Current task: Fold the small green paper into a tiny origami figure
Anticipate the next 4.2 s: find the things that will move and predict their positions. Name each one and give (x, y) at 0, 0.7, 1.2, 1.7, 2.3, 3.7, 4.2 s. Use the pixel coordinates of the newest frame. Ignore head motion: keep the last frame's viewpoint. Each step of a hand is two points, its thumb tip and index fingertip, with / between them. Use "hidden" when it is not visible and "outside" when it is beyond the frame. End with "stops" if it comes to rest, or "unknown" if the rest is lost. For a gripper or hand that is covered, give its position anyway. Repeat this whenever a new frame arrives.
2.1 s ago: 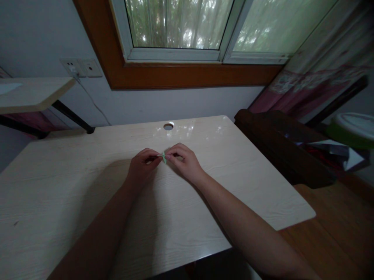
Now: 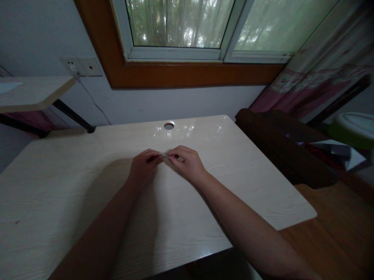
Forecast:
left hand: (164, 158)/(162, 157) (162, 157)/(160, 157) (164, 158)/(162, 158) (164, 158)/(160, 160) (163, 161)/(157, 165) (161, 156)/(161, 154) (166, 163)/(163, 155)

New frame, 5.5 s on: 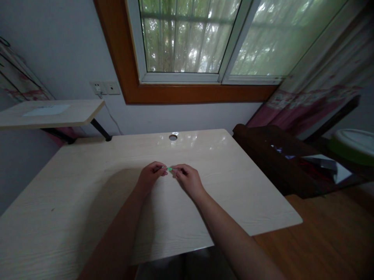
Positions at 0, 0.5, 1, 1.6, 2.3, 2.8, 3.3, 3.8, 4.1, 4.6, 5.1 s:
left hand: (166, 169)/(165, 168) (167, 170)/(167, 170) (168, 171)/(167, 170) (168, 171)/(169, 171) (169, 172)/(171, 169) (168, 170)/(167, 165) (167, 170)/(166, 168) (166, 170)/(166, 170) (168, 171)/(168, 172) (169, 172)/(170, 173) (168, 174)/(170, 175)

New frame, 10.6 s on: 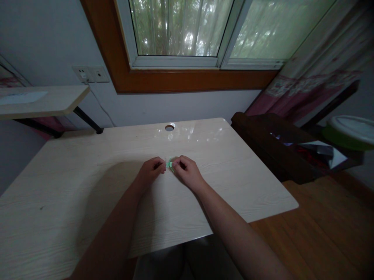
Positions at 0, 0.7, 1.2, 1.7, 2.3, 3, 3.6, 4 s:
right hand: (175, 165)/(174, 167) (176, 166)/(174, 167) (176, 164)/(174, 166) (176, 165)/(174, 166) (176, 164)/(175, 165) (174, 166)/(174, 169) (175, 164)/(177, 159) (171, 166)/(170, 165)

